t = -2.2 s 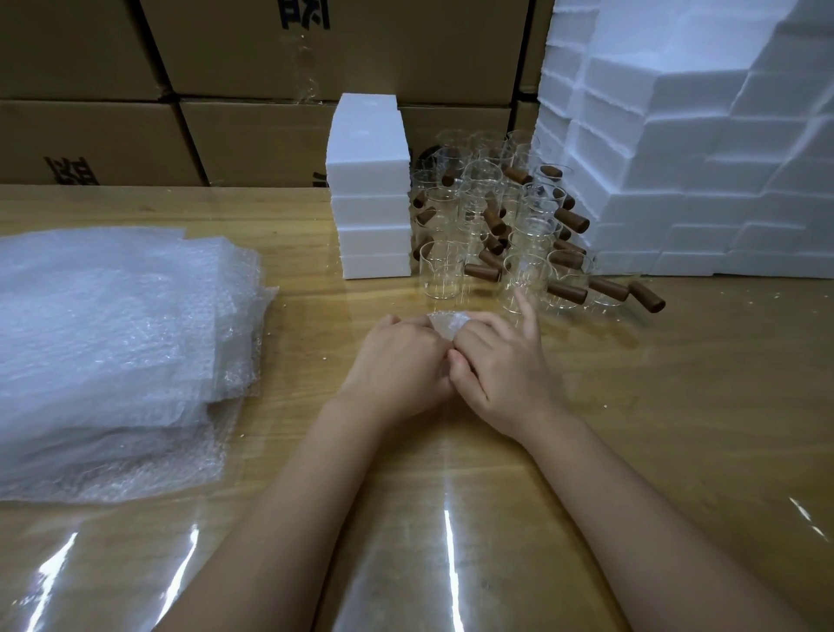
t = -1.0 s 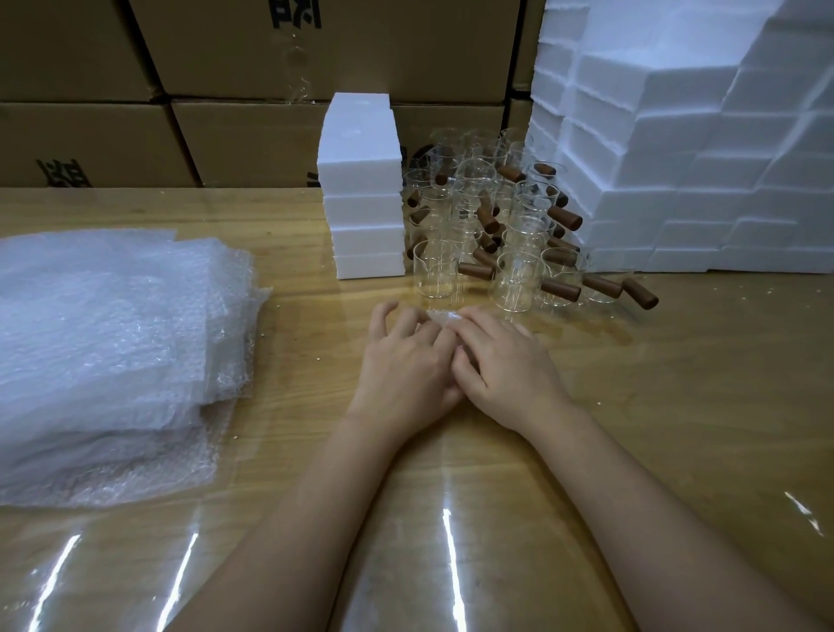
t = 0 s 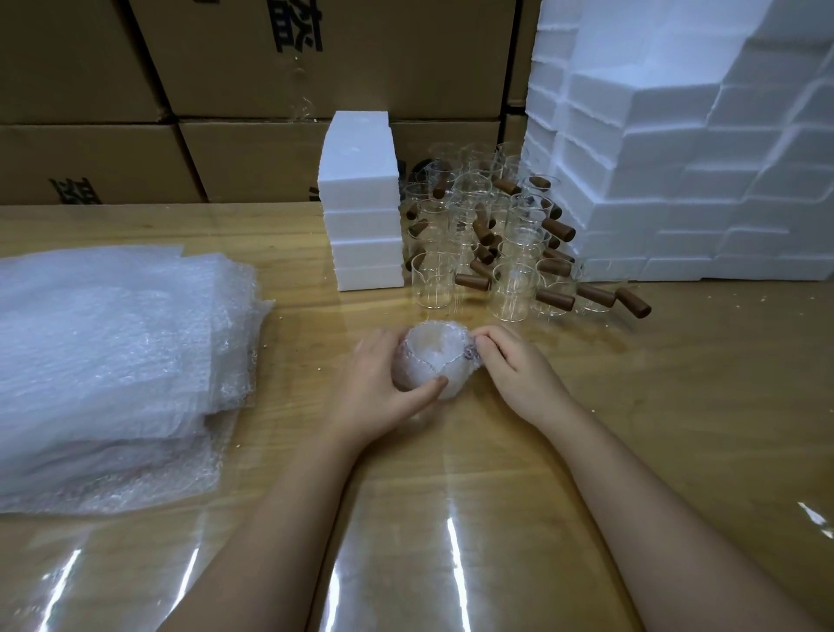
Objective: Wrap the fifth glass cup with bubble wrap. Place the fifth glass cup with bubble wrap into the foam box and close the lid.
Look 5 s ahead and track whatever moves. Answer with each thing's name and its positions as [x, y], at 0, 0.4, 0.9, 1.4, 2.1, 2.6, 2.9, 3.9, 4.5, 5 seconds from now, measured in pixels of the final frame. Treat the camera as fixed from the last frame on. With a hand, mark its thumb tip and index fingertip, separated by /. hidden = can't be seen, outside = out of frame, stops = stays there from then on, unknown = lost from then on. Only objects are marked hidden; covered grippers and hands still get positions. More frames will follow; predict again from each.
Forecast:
bubble-wrapped glass cup with wooden handle: [437, 358] [437, 358] [437, 357] [438, 360] [422, 344] [377, 280] [366, 288] [401, 335] [408, 339] [409, 342]
white foam box tray: [642, 87] [642, 87] [642, 87] [642, 87] [648, 82] [469, 299] [437, 349] [444, 366] stops
left hand: [445, 379]/[419, 327] [416, 345]/[401, 315] [407, 337]/[400, 327] [451, 388]/[416, 300] [432, 362]/[408, 314] [373, 308]/[340, 256] [380, 308]/[335, 267] [409, 353]/[394, 299] [410, 359]/[398, 296] [416, 363]/[398, 294]
right hand: [478, 338]/[464, 340] [476, 333]/[461, 330] [478, 333]/[480, 294] [562, 188]/[554, 169] [614, 101]/[640, 67] [498, 347]/[498, 331] [504, 379]/[497, 364] [502, 387]/[497, 370] [483, 383]/[479, 325] [468, 381]/[462, 328]

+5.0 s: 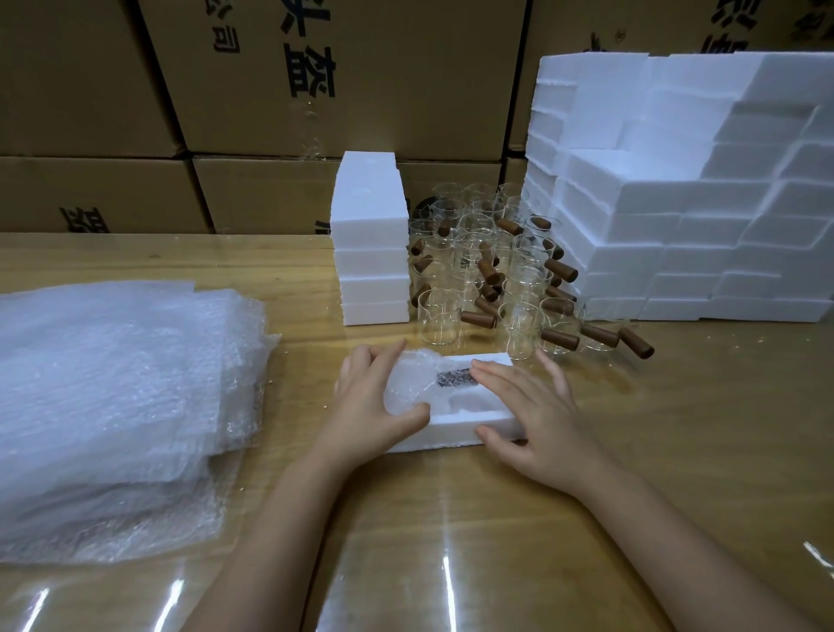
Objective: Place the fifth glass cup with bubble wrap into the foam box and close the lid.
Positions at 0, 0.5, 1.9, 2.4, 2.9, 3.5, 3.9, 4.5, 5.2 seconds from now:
white foam box lid: [650, 180] [650, 180] [650, 180] [650, 180] [641, 178] [538, 180] [482, 301] [455, 359] [452, 368]
left hand: [426, 404]/[407, 332] [430, 399]/[402, 354] [429, 401]/[404, 356] [402, 368]/[394, 341] [368, 348]/[386, 339] [330, 340]/[349, 335] [334, 337]/[352, 340] [355, 338]/[370, 364] [374, 354]/[363, 370]
right hand: [477, 423]/[470, 368] [478, 426]/[473, 366] [466, 378]/[461, 371] [552, 254]/[540, 239] [627, 230]/[632, 164] [606, 209]/[635, 185] [555, 315]/[524, 323] [522, 346]/[502, 351] [515, 344]/[500, 347]

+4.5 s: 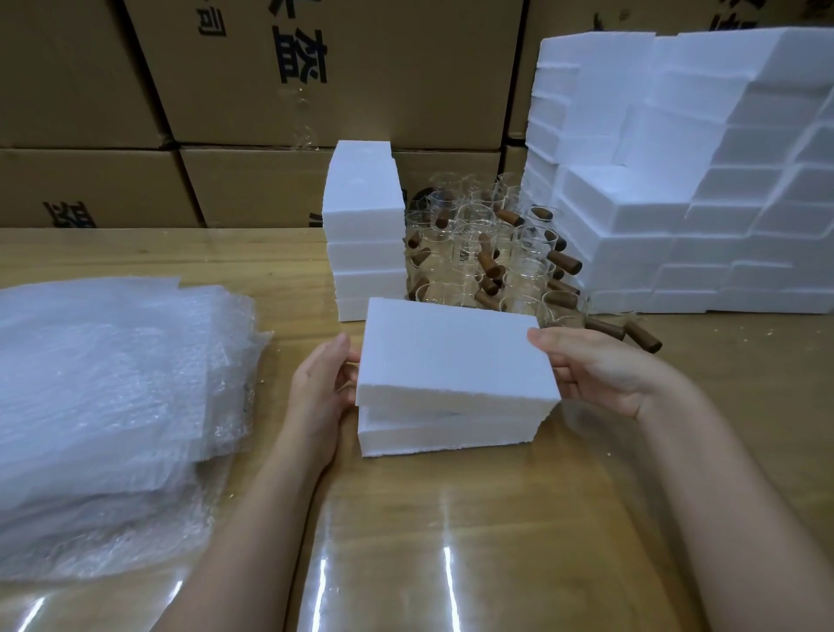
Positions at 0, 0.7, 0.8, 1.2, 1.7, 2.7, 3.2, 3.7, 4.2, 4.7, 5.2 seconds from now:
white foam box tray: [448, 430] [448, 430] [448, 430] [448, 430] [448, 430] [448, 430] [448, 430] [452, 433] [435, 346] [360, 184] [358, 203]
white foam box lid: [456, 358] [452, 370] [453, 369] [451, 371] [451, 372] [446, 372] [444, 370] [450, 370] [418, 297] [348, 147] [344, 139]
left hand: [349, 336]/[366, 362] [370, 352]/[358, 369] [367, 351]/[359, 370] [366, 353]/[361, 361] [369, 353]/[363, 365] [429, 367]/[435, 343] [422, 379]/[389, 307] [398, 445]/[373, 323] [378, 394]/[325, 277] [370, 215]/[264, 141] [380, 227]/[283, 131]
right hand: [526, 342]/[504, 347] [518, 340]/[501, 343] [517, 337]/[502, 342] [512, 335]/[501, 343] [511, 337]/[503, 344] [449, 353]/[429, 319] [450, 345]/[440, 306] [515, 403]/[485, 350] [584, 284]/[557, 310] [469, 367]/[482, 397] [463, 374]/[486, 400]

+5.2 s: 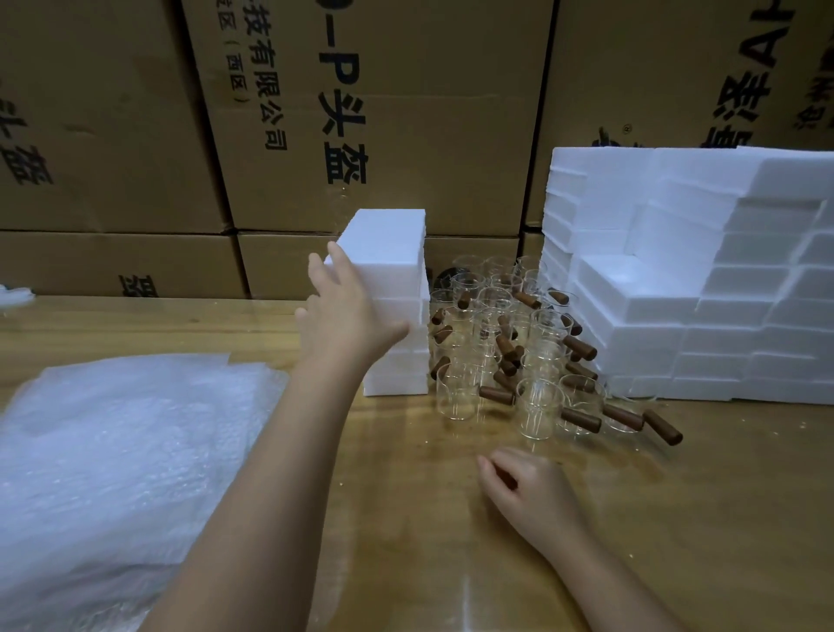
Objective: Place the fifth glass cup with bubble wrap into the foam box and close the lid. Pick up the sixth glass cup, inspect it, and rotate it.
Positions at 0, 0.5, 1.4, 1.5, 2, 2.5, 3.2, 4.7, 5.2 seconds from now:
white foam box tray: [388, 306] [388, 291] [398, 246] [397, 244] stops
white foam box lid: [379, 248] [383, 237] [394, 209] stops
left hand: [406, 318]/[329, 240] [372, 292]/[323, 224] [381, 245]/[366, 204] [382, 243]/[366, 203] [377, 245]/[367, 203] [397, 241]/[400, 231] [469, 467]/[476, 470] [457, 461]/[459, 470] [454, 457]/[457, 466]
right hand: [481, 459]/[503, 487] [483, 460]/[504, 487] [488, 463]/[505, 482] [487, 461]/[501, 480] [485, 464]/[508, 480] [485, 458]/[502, 481] [467, 472]/[469, 476] [554, 359]/[559, 344] [507, 353]/[496, 343]

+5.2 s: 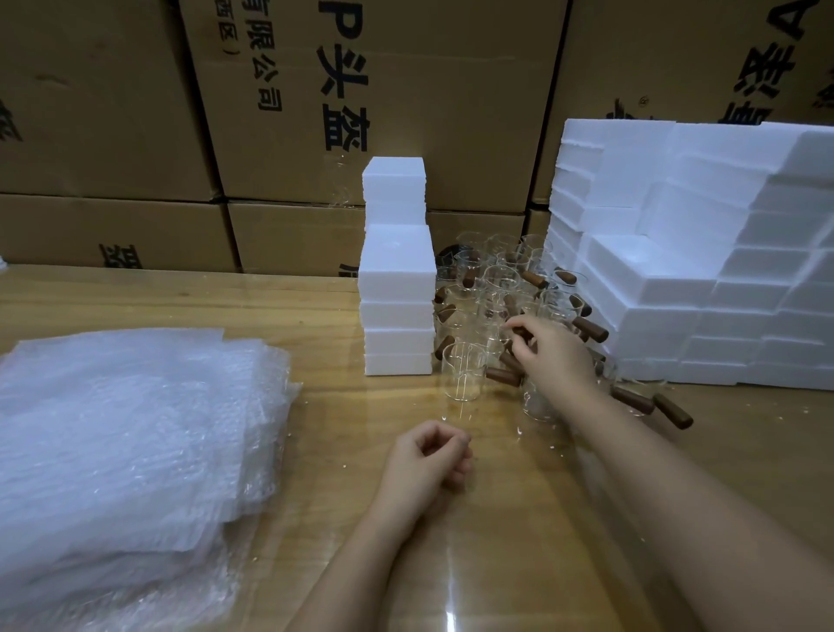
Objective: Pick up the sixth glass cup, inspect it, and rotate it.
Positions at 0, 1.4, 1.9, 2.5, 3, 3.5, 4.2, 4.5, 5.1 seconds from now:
clear glass cup with wooden handle: [494, 321] [460, 393] [460, 392] [464, 391] [460, 393] [466, 390] [449, 385] [464, 389] [461, 419]
left hand: [463, 438]/[467, 448] [461, 431]/[434, 397] [474, 423]/[441, 398] [434, 402]/[452, 392] [469, 425]/[440, 403] [441, 407]/[446, 391] [450, 414]/[433, 383] [452, 409]/[458, 403] [441, 402]/[455, 396]
right hand: [516, 333]/[505, 322] [486, 408]/[471, 399] [482, 413]/[481, 397] [490, 408]/[467, 393] [470, 415]/[467, 400] [484, 408]/[474, 394] [498, 402]/[501, 392] [519, 390]/[512, 374] [493, 407]/[490, 413]

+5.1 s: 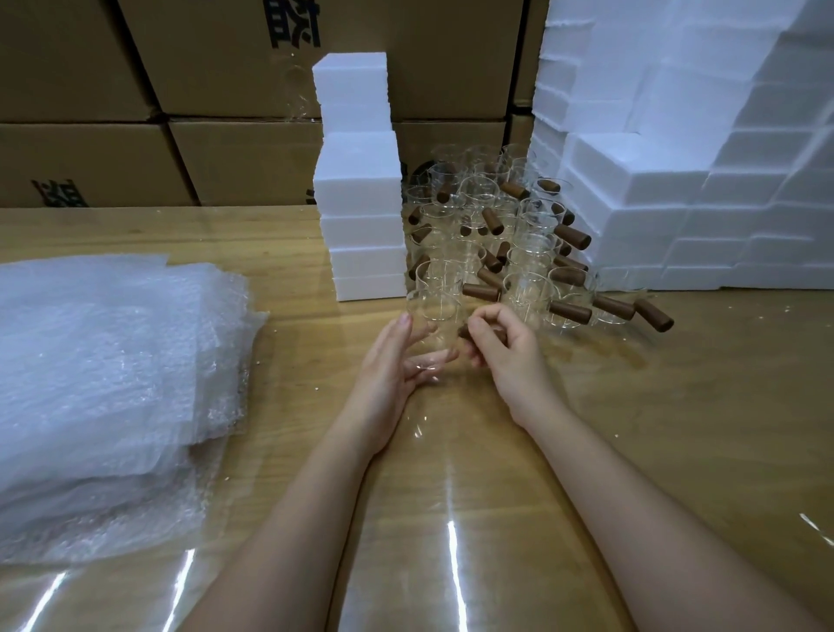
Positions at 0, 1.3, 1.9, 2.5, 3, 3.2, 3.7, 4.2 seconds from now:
clear glass cup with wooden handle: [434, 334] [422, 347] [405, 333] [410, 332] [427, 354] [428, 358] [417, 336] [433, 354]
left hand: [408, 315]/[426, 311] [388, 311]/[430, 332] [369, 304]/[421, 328] [372, 304]/[428, 317] [410, 310]/[448, 336] [402, 312]/[440, 332] [374, 305]/[419, 324] [410, 314]/[445, 344]
right hand: [467, 320]/[463, 326] [458, 335]/[442, 311] [451, 335]/[433, 304] [423, 352]/[409, 320] [425, 347]/[426, 298] [429, 343]/[437, 294] [433, 342]/[428, 337] [441, 343]/[438, 351]

